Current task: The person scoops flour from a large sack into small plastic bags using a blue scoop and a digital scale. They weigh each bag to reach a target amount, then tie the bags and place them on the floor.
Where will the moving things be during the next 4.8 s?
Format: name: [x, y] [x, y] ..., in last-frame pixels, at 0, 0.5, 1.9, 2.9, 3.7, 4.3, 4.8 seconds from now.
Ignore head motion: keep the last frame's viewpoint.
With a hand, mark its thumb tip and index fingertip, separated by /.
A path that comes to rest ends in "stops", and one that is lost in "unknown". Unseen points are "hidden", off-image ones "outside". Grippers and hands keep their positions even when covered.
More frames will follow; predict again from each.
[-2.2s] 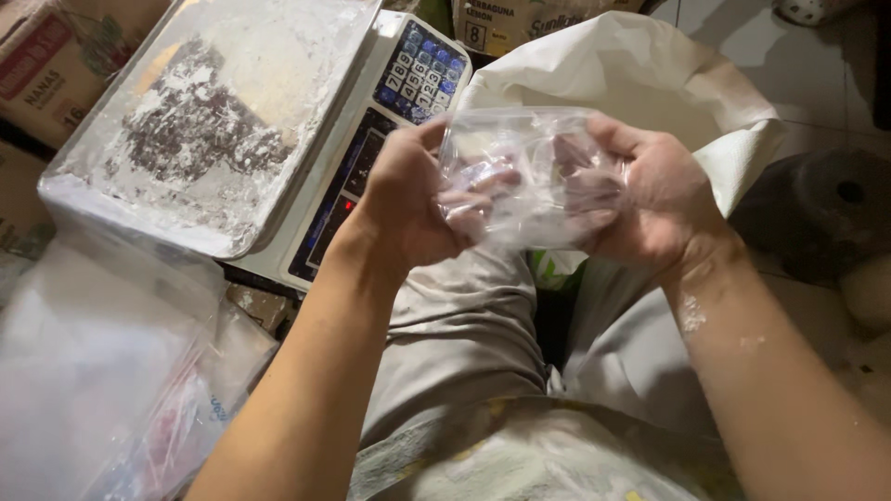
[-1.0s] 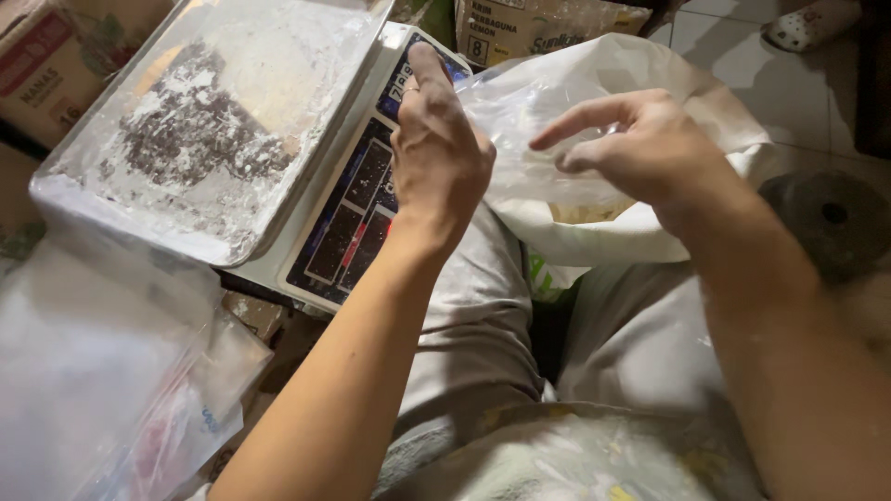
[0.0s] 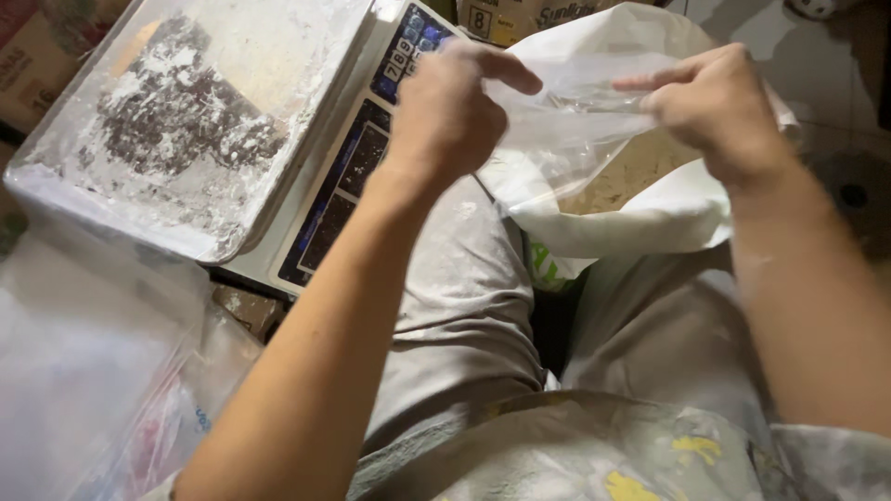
clear plastic bag: [564, 118] [459, 51] [439, 64] [444, 64] [449, 72] [457, 61] [447, 60]
translucent plastic scoop: hidden hidden [597, 170] hidden [599, 140] [579, 207] [596, 195]
left hand: [474, 104]/[524, 82] [398, 66]/[389, 36] [388, 105]/[378, 65] [403, 117]/[393, 71] [406, 123]/[399, 72] [412, 127]/[409, 81] [406, 125]/[402, 76]
right hand: [645, 111]/[629, 78] [559, 224]/[542, 207] [583, 165]/[618, 94] [561, 206]/[554, 173] [607, 177]/[622, 127] [581, 224]/[579, 187] [600, 185]/[598, 165]

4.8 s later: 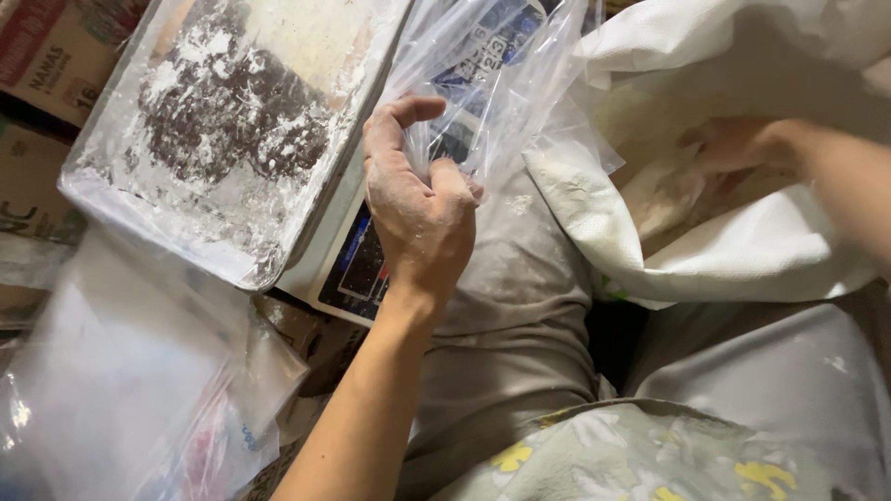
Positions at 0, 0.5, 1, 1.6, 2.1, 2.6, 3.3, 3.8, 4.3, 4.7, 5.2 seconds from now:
clear plastic bag: [494, 84] [497, 81] [493, 84] [510, 125] [495, 160] [515, 90] [595, 109] [569, 175] [523, 202] [494, 208] [491, 186]
translucent plastic scoop: [668, 192] [658, 190] [638, 196] [666, 210] [680, 182] [727, 124] [749, 52] [633, 70] [539, 176] [491, 142] [486, 123]
left hand: [439, 171]/[434, 103] [438, 174]/[436, 102] [433, 184]/[431, 120] [430, 209]/[435, 130] [505, 232]/[414, 144] [478, 154]/[434, 91] [643, 123]/[641, 12] [573, 137]/[608, 90] [448, 178]/[453, 58] [402, 207]/[415, 78] [387, 195]/[402, 72]
right hand: [676, 184]/[676, 152] [657, 191]/[670, 133] [650, 215]/[639, 176] [677, 199]/[678, 204] [733, 163]/[723, 158] [836, 84]/[826, 93] outside [586, 86]/outside [553, 119]/[499, 41] [594, 92]/[597, 51] [578, 123]/[571, 68]

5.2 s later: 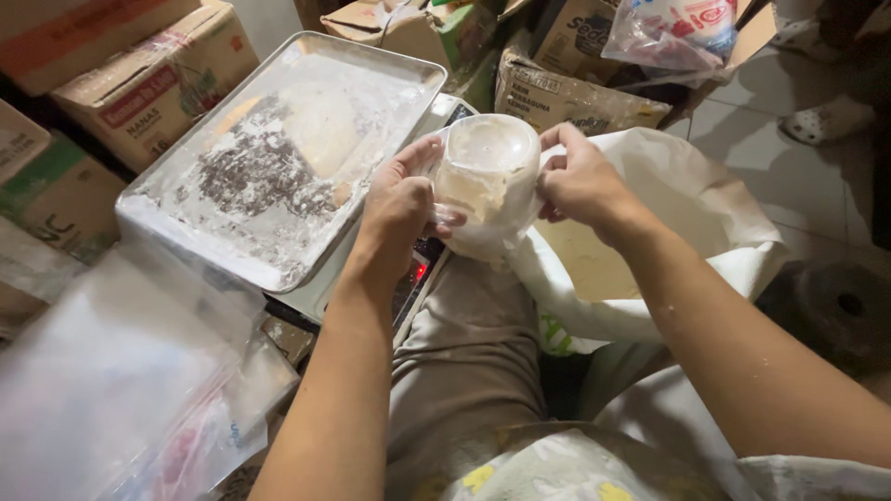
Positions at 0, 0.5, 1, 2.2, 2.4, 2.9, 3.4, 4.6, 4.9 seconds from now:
clear plastic bag: [487, 216] [483, 219] [481, 226] [481, 224] [484, 216] [479, 190] [485, 178] [478, 170] [481, 169]
translucent plastic scoop: [487, 174] [484, 169] [483, 165] [497, 115] [505, 83] [587, 78] [685, 142] [653, 260] [655, 262]
left hand: [424, 201]/[439, 139] [420, 192]/[434, 129] [436, 179]/[456, 123] [432, 163]/[458, 106] [430, 164]/[451, 112] [419, 173]/[428, 117] [413, 174]/[424, 123] [405, 181]/[414, 126] [408, 184]/[416, 128]
right hand: [543, 182]/[538, 154] [497, 122]/[498, 87] [462, 182]/[493, 96] [494, 129]/[521, 30] [513, 87]/outside [641, 60]/outside [732, 125]/[702, 96] [655, 268]/[654, 227] [660, 272]/[664, 232]

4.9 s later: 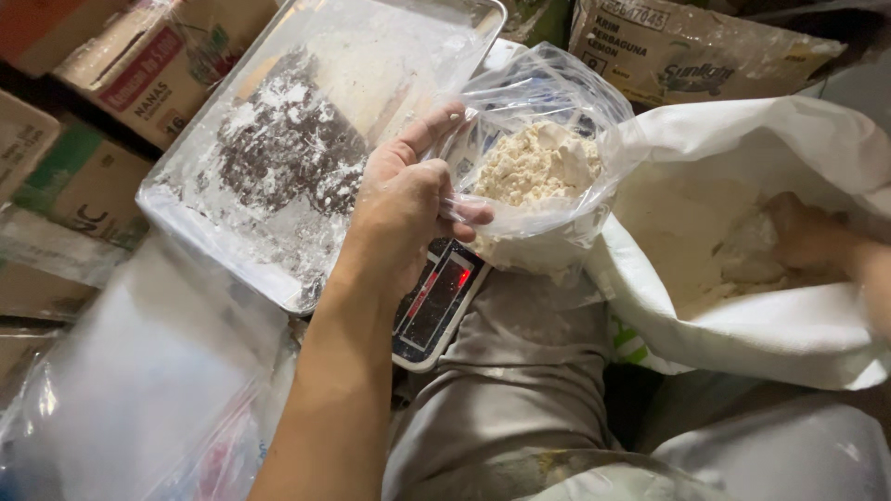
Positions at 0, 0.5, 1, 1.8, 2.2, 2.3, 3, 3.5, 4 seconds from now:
translucent plastic scoop: [752, 248] [747, 247] [728, 262] [716, 260] [667, 282] [670, 280] [691, 228] [651, 250] [673, 281]
left hand: [442, 190]/[456, 107] [448, 190]/[466, 107] [444, 190]/[464, 110] [447, 197]/[465, 116] [448, 198]/[467, 116] [449, 196]/[466, 116] [450, 200]/[466, 123] [448, 206]/[467, 124] [440, 210]/[460, 132]
right hand: [756, 262]/[771, 210] [758, 271]/[774, 206] [708, 274]/[788, 194] [701, 280]/[735, 251] [641, 285]/[657, 272] [651, 284]/[669, 265] [688, 237]/[728, 181] [650, 267]/[653, 232] [667, 288]/[665, 253]

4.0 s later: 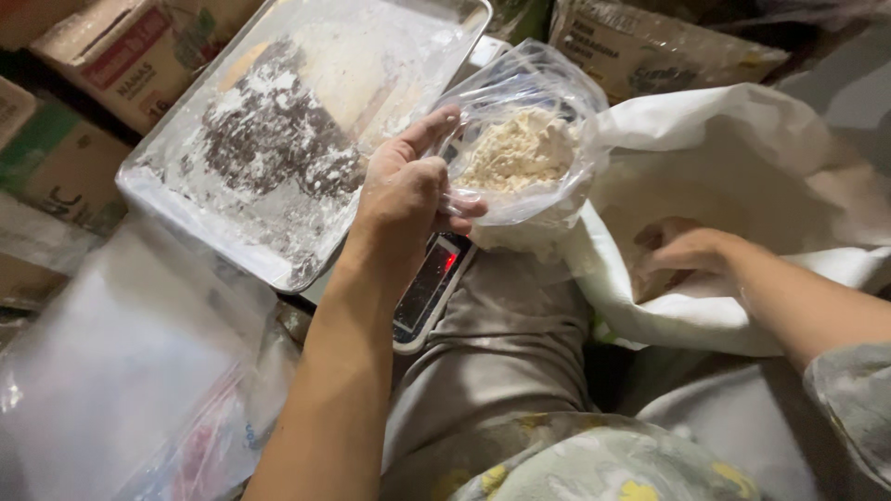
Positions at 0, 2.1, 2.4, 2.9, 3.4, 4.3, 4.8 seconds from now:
clear plastic bag: [522, 153] [527, 181] [525, 195] [510, 200] [509, 202] stops
translucent plastic scoop: [647, 267] [671, 38] [624, 65] [545, 98] [523, 122] [516, 121] [516, 96]
left hand: [435, 184]/[453, 112] [531, 94]/[518, 88] [524, 103]/[495, 108] [476, 68]/[498, 65] [426, 113]/[474, 39] [437, 114]/[469, 42] [419, 126]/[466, 45]
right hand: [642, 273]/[639, 241] outside [597, 37]/outside [494, 109]/outside [542, 94]/[496, 33] [475, 119]/[529, 28] [476, 82]/outside

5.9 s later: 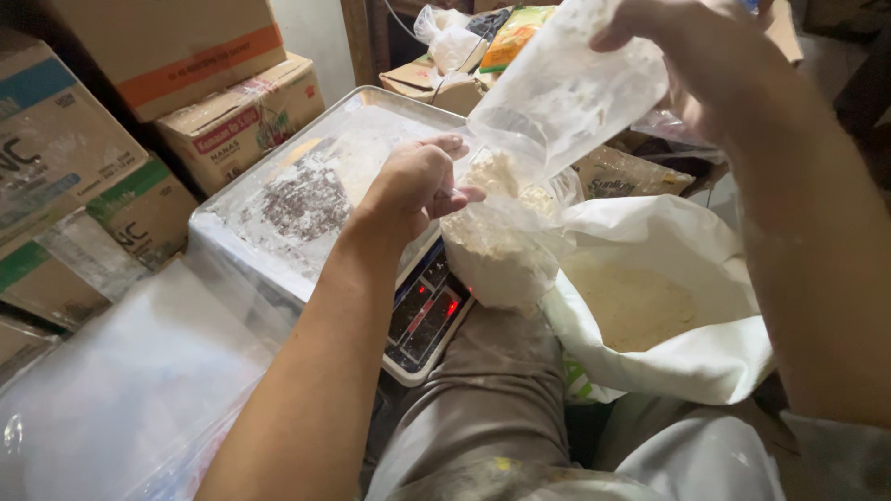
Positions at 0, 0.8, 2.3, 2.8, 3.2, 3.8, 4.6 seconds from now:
clear plastic bag: [504, 225] [509, 215] [513, 198] [516, 196] [513, 199] [510, 199] [511, 212]
translucent plastic scoop: [571, 84] [636, 163] [609, 294] [613, 296] [602, 313] [628, 328] [653, 280]
right hand: [604, 44]/[604, 10] [710, 162]/[645, 155] [610, 306]/[610, 262] [622, 313]/[620, 264] [601, 348]/[609, 305] [621, 318]/[616, 309] [698, 254]/[695, 262]

